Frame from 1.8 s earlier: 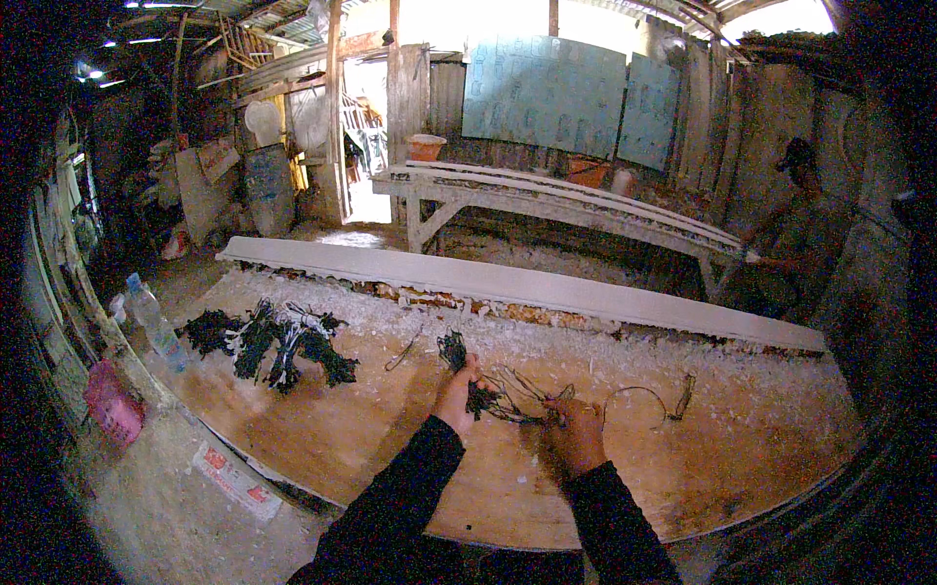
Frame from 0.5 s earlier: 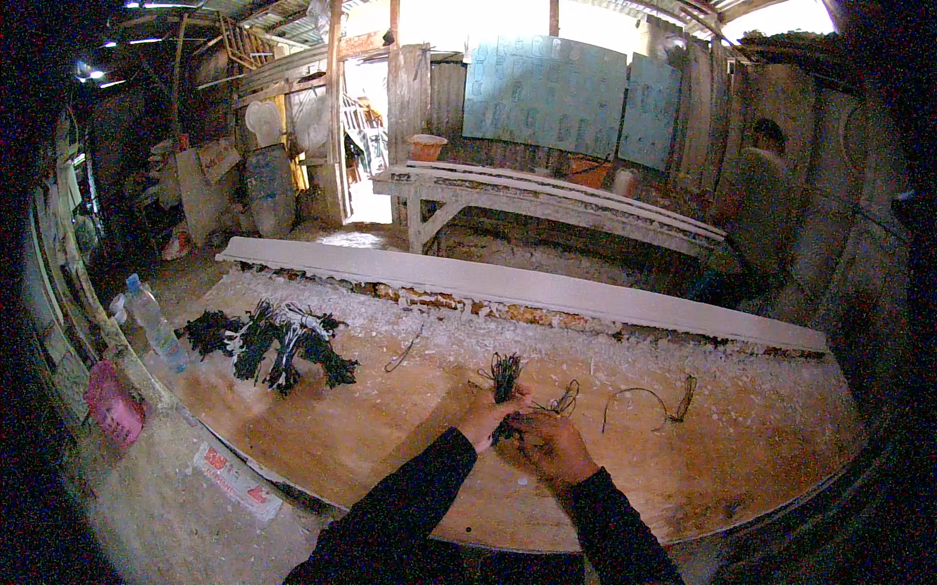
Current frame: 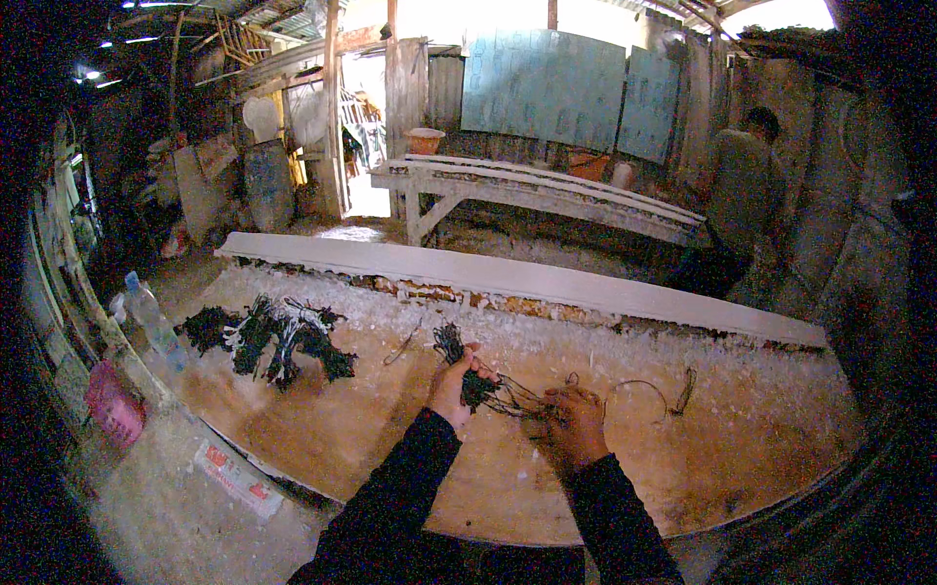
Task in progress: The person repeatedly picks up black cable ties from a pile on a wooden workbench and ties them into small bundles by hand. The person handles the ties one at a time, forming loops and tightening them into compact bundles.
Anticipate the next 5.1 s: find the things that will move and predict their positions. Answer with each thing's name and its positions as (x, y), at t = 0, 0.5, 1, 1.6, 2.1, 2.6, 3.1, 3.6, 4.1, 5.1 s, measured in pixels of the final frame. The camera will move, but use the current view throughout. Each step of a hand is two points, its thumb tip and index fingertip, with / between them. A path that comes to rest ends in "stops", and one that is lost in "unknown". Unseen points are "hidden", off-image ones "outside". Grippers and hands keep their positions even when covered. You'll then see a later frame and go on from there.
bundle of black ties: (464, 367) (459, 368) (495, 389) (509, 393) (493, 383) (452, 367) (488, 380) (498, 387) (449, 363) (484, 379)
loose black tie strands: (524, 401) (527, 401) (566, 405) (550, 409) (542, 405) (520, 397) (559, 393) (532, 404) (508, 401) (529, 409)
left hand: (469, 352)/(479, 349) (465, 350)/(473, 349) (507, 377)/(512, 378) (521, 384)/(533, 391) (502, 370)/(507, 371) (460, 348)/(465, 347) (499, 367)/(504, 365) (514, 377)/(514, 379) (451, 343)/(459, 351) (485, 359)/(499, 365)
right hand: (542, 424)/(542, 403) (550, 413)/(556, 403) (589, 385)/(600, 370) (546, 408)/(553, 404) (539, 415)/(539, 405) (548, 396)/(548, 382) (560, 386)/(562, 380) (525, 403)/(527, 396) (520, 409)/(521, 395) (509, 422)/(506, 387)

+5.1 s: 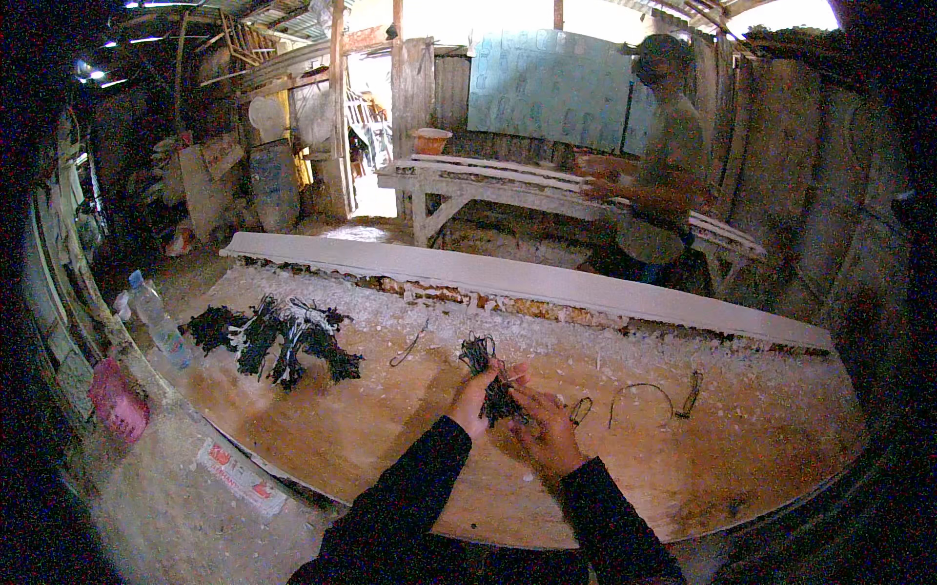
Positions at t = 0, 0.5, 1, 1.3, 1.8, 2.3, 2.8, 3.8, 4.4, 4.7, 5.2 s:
bundle of black ties: (490, 382) (492, 382) (453, 363) (461, 365) (463, 368) (490, 377) (502, 384) (504, 387) (518, 398) stops
loose black tie strands: (536, 412) (533, 413) (526, 404) (529, 405) (531, 391) (536, 380) (536, 388) (559, 385) (546, 389) stops
left hand: (492, 362)/(505, 367) (494, 362)/(504, 371) (452, 342)/(461, 342) (460, 343)/(470, 341) (464, 346)/(477, 343) (506, 376)/(508, 373) (524, 392)/(517, 393) (518, 387)/(524, 386) (544, 399)/(541, 403) (538, 393)/(539, 399) (535, 393)/(534, 397)
right hand: (515, 425)/(513, 390) (516, 425)/(513, 396) (549, 414)/(553, 405) (546, 415)/(556, 413) (549, 409)/(554, 404) (551, 400)/(553, 397) (544, 404)/(547, 397) (561, 392)/(566, 391) (545, 400)/(550, 401) stops

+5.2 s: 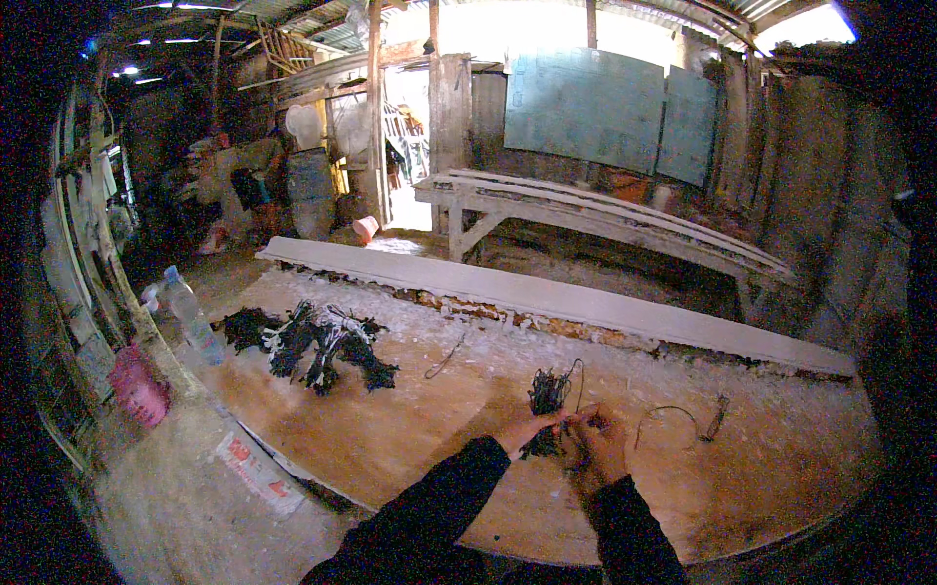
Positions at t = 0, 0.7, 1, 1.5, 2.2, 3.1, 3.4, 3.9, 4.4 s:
bundle of black ties: (545, 411) (542, 412) (538, 407) (536, 406) (535, 405) (517, 392) stops
loose black tie strands: (574, 412) (584, 410) (588, 410) (579, 412) (556, 427) hidden hidden hidden hidden
left hand: (566, 411)/(565, 416) (560, 408)/(558, 415) (552, 399)/(559, 405) (557, 403)/(560, 404) (547, 397)/(550, 406) (526, 380)/(531, 389) stops
right hand: (575, 418)/(581, 419) (583, 412)/(589, 416) (587, 409)/(594, 413) (577, 419)/(587, 414) (559, 434)/(559, 428) (544, 463)/(553, 438) (545, 463)/(550, 441) (558, 446)/(558, 426) (555, 452)/(547, 447)

